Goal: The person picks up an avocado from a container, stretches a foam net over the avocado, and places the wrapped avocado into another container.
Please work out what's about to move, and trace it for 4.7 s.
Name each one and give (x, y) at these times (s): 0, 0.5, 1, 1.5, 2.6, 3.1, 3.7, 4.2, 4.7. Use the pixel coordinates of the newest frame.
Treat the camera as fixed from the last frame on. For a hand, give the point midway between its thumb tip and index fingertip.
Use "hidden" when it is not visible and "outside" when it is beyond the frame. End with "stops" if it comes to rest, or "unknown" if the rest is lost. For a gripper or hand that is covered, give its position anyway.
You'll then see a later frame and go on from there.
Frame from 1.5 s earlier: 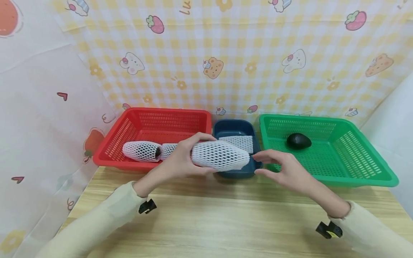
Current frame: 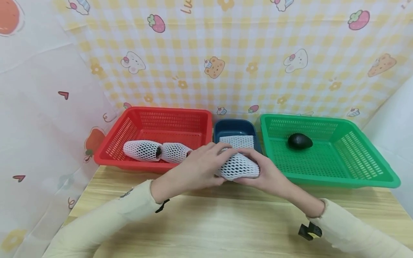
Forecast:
avocado wrapped in white foam net: (234, 166) (226, 168) (192, 158) (176, 147) (154, 130) (178, 129) (188, 133) stops
left hand: (231, 168) (224, 170) (191, 161) (173, 151) (150, 132) (175, 131) (184, 133) (193, 135) (233, 173)
right hand: (233, 167) (234, 171) (268, 165) (276, 178) stops

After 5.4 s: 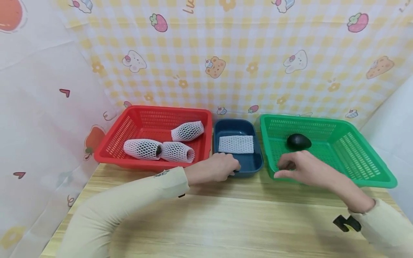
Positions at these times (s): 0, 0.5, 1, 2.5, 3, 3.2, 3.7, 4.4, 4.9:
dark avocado: (299, 141) (299, 141) (299, 141) (300, 134) (293, 133) (289, 134) (282, 141) (266, 166) (254, 194)
right hand: (277, 174) (301, 140) (298, 136) (295, 133) (287, 134) (283, 137) (275, 145) (259, 168) (247, 196)

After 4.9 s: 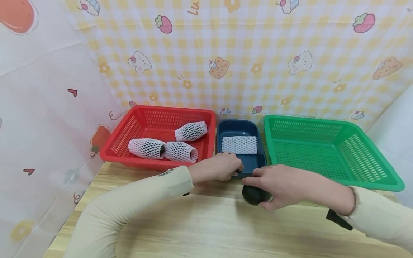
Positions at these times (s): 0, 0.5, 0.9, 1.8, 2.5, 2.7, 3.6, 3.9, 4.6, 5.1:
dark avocado: (256, 194) (252, 210) (251, 208) stops
left hand: (237, 175) (237, 176) (237, 176) (241, 164) (244, 146) (245, 144) (245, 137) (249, 138) (249, 142) (241, 146)
right hand: (250, 197) (247, 214) (246, 212) stops

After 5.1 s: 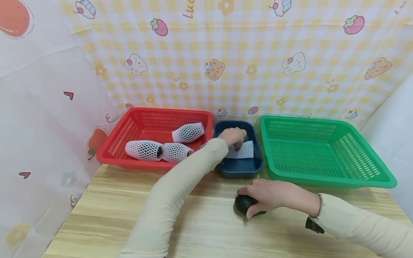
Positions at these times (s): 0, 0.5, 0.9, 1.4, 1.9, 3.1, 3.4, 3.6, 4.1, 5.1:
white foam net sleeve: (238, 150) (240, 149) (243, 140) (237, 141) (223, 150) (211, 156) (213, 154) (217, 155) (223, 155) (222, 143)
left hand: (238, 146) (241, 144) (245, 136) (240, 137) (228, 146) (214, 153) (216, 151) (220, 150) (225, 148) (202, 136)
right hand: (240, 210) (241, 209) (240, 209) (240, 207) (239, 205) (243, 196) (246, 173) (243, 162) (246, 160) (245, 158)

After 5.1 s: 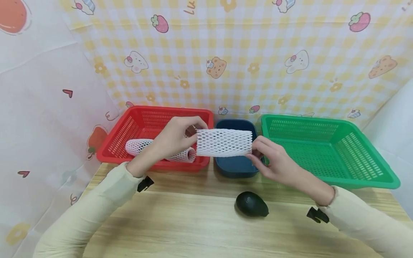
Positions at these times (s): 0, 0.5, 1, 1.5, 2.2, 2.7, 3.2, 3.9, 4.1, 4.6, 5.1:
dark avocado: (252, 204) (252, 204) (252, 204) (252, 204) (252, 204) (250, 205) (250, 204) (254, 192) (255, 188) (259, 177) (265, 168)
white foam net sleeve: (224, 143) (226, 147) (223, 153) (224, 154) (225, 152) (226, 160) (226, 161) (224, 158) (224, 158) (223, 158) (221, 159)
left hand: (203, 136) (203, 139) (202, 134) (206, 142) (202, 143) (205, 151) (206, 152) (204, 150) stops
right hand: (247, 158) (248, 162) (245, 181) (246, 177) (242, 197) (243, 208) (244, 207) (248, 195) (249, 192) (255, 178) (260, 170)

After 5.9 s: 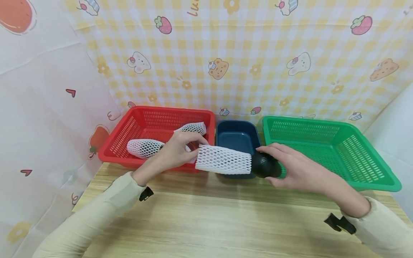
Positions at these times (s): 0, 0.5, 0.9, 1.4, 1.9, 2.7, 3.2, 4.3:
dark avocado: (266, 166) (261, 165) (259, 166) (259, 167) (254, 167) (252, 166) (252, 165) (249, 163)
left hand: (204, 151) (207, 152) (208, 152) (220, 156) (241, 166) (238, 166) stops
right hand: (260, 166) (253, 165) (250, 168) (250, 168) (246, 167) (248, 166) stops

